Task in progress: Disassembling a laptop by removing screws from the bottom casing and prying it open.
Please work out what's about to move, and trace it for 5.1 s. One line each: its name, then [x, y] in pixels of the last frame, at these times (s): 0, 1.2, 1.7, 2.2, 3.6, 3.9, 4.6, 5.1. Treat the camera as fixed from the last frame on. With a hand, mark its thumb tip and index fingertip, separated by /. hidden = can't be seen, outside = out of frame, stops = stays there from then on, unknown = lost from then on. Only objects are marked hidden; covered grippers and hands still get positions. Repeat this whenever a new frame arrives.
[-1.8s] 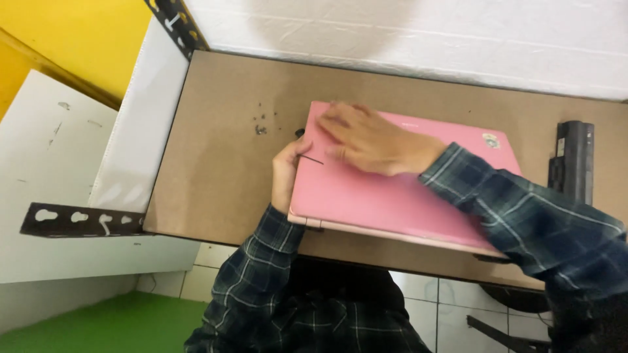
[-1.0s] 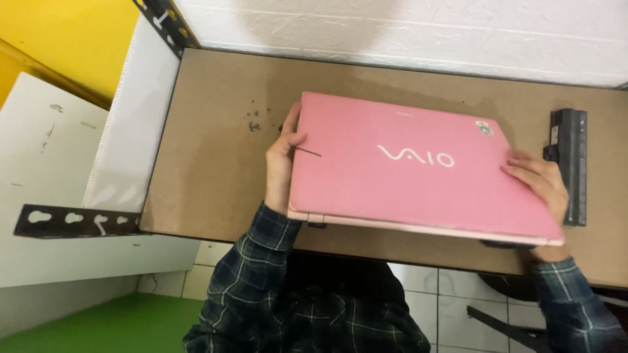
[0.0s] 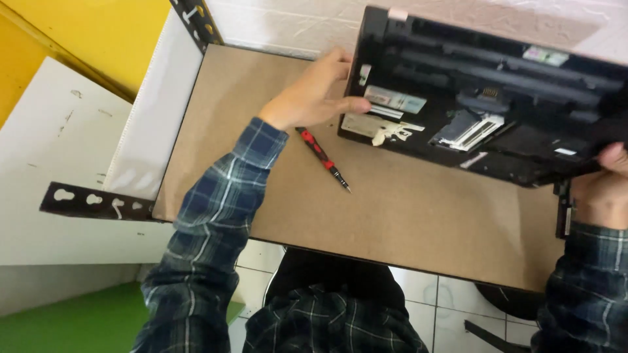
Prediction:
pink laptop with black underside: [481, 103] [428, 146] [431, 144] [426, 143] [420, 144] [424, 143] [423, 145] [419, 147]
red and black screwdriver: [320, 154] [320, 154] [320, 154] [320, 154] [323, 106] [328, 115] [330, 130] [329, 132]
left hand: [369, 108]/[373, 84] [302, 136]/[300, 143] [349, 117]/[342, 104] [359, 108]/[350, 96] [328, 89]/[336, 65] [349, 102]/[332, 80] [348, 116]/[330, 93] [350, 121]/[333, 96]
right hand: [613, 139]/[592, 115] [504, 122]/[500, 119] [503, 123]/[504, 118] [500, 123]/[525, 108] [489, 123]/[515, 97] [466, 133]/[519, 108] [506, 129]/[515, 129] [505, 116]/[525, 127]

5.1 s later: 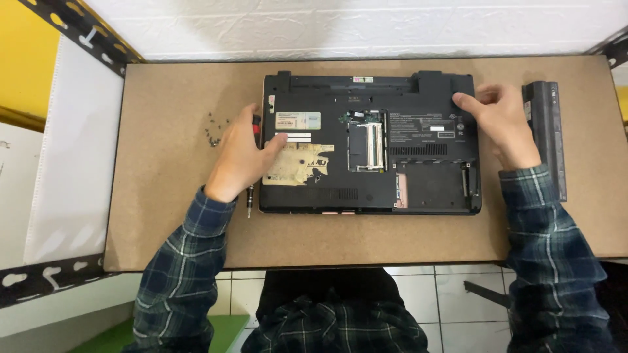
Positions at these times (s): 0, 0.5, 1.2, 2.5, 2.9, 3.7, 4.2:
red and black screwdriver: [254, 157] [245, 156] [249, 133] [250, 129] [257, 129] [252, 121] [258, 129]
left hand: [286, 133]/[264, 106] [275, 124]/[275, 112] [278, 100]/[278, 90] [277, 96]/[283, 83] [275, 94]/[266, 100] [277, 89]/[266, 86] [286, 97]/[272, 79]
right hand: [458, 91]/[482, 99] [458, 90]/[473, 74] [463, 86]/[465, 74] [469, 81]/[469, 68] [467, 81]/[466, 68] [462, 81]/[465, 68] [456, 86]/[466, 68]

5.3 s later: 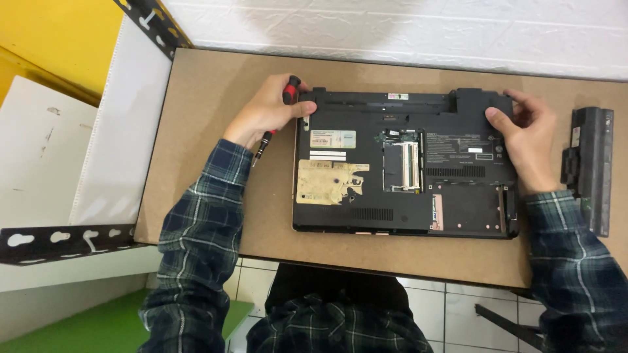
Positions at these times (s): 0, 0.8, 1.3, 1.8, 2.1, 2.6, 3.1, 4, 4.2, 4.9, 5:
pink laptop with black underside: [405, 161] [404, 164] [406, 163] [406, 165] [405, 166] [406, 165] [405, 165] [406, 166] [409, 163] [446, 137] [448, 136]
red and black screwdriver: [276, 120] [306, 72] [295, 44] [301, 48] [304, 52] [296, 49] [275, 57] [260, 102] stops
left hand: [314, 106]/[308, 93] [257, 4]/[277, 15] [297, 30]/[311, 40] [321, 62]/[303, 66] [325, 59]/[316, 70] [323, 79]/[309, 78] [285, 76]/[267, 81] [330, 134]/[306, 141] [331, 129]/[318, 131] [329, 127]/[290, 89] [331, 130]/[288, 89]
right hand: [489, 110]/[501, 92] [489, 112]/[500, 93] [488, 108]/[511, 109] [475, 128]/[489, 114] [474, 126]/[497, 106] [473, 128]/[490, 119] [471, 126]/[503, 131] [473, 128]/[493, 133] [477, 126]/[496, 124] [570, 132]/[607, 87] [579, 135]/[608, 89]

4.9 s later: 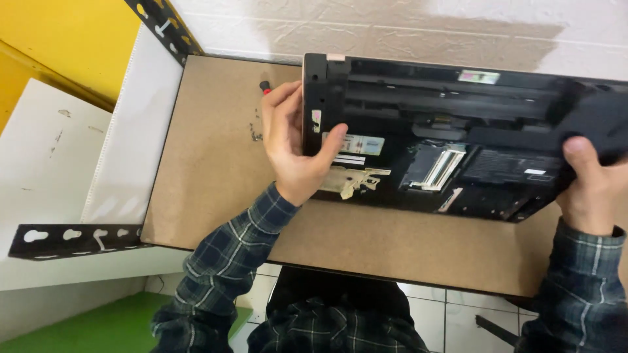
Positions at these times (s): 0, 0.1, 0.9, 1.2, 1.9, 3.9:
pink laptop with black underside: [451, 137] [453, 136] [447, 135] [444, 131] [440, 147] [448, 149]
red and black screwdriver: [267, 92] [267, 92] [275, 120] [257, 104] hidden [296, 96]
left hand: [340, 123]/[306, 86] [343, 126]/[305, 86] [292, 100]/[257, 81] [251, 82]/[244, 50] [329, 144]/[326, 129] [336, 144]/[323, 142]
right hand: [570, 136]/[605, 95] [579, 139]/[606, 97] [586, 142]/[591, 109] [587, 135]/[581, 99] [592, 130]/[577, 97] [606, 148]/[610, 109]

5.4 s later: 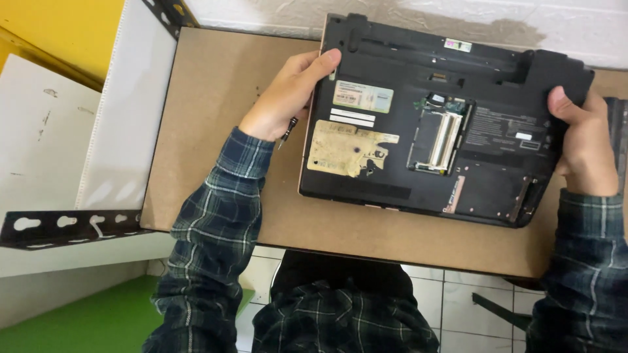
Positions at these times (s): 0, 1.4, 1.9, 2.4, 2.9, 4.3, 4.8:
pink laptop with black underside: [442, 123] [428, 143] [425, 143] [423, 143] [429, 145] stops
red and black screwdriver: [292, 123] [336, 72] [353, 125] [359, 131] [371, 163] [378, 165] [373, 150]
left hand: [338, 54]/[344, 79] [337, 96]/[318, 19] [367, 136]/[361, 103] [372, 143]/[368, 114] [386, 170]/[383, 152] [385, 178]/[384, 157] [385, 163]/[396, 155]
right hand: [552, 85]/[549, 74] [506, 98]/[531, 92] [499, 99]/[536, 117] [497, 100]/[537, 118] [514, 94]/[542, 82] [355, 185]/[356, 157] [359, 166]/[354, 163]

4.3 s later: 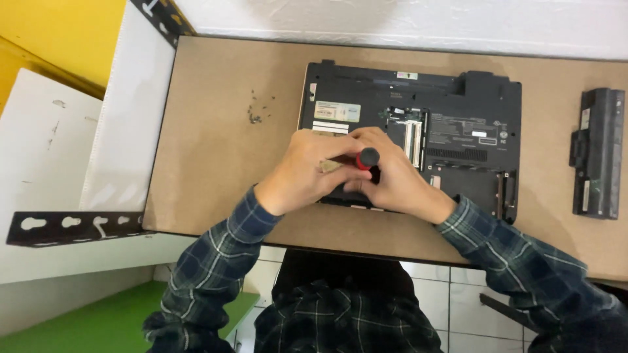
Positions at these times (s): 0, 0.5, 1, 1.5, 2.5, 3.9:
red and black screwdriver: [364, 161] [358, 146] [366, 146] [360, 147] [368, 154] [300, 116]
left hand: [369, 173]/[368, 153] [368, 158]/[377, 151] [369, 165]/[389, 116] [385, 185]/[387, 135] [360, 165]/[379, 143] [323, 116]/[314, 110]
right hand: [344, 182]/[344, 154] [348, 163]/[343, 160] [358, 164]/[345, 158] [347, 167]/[340, 164] [349, 172]/[344, 151] [358, 163]/[345, 151]

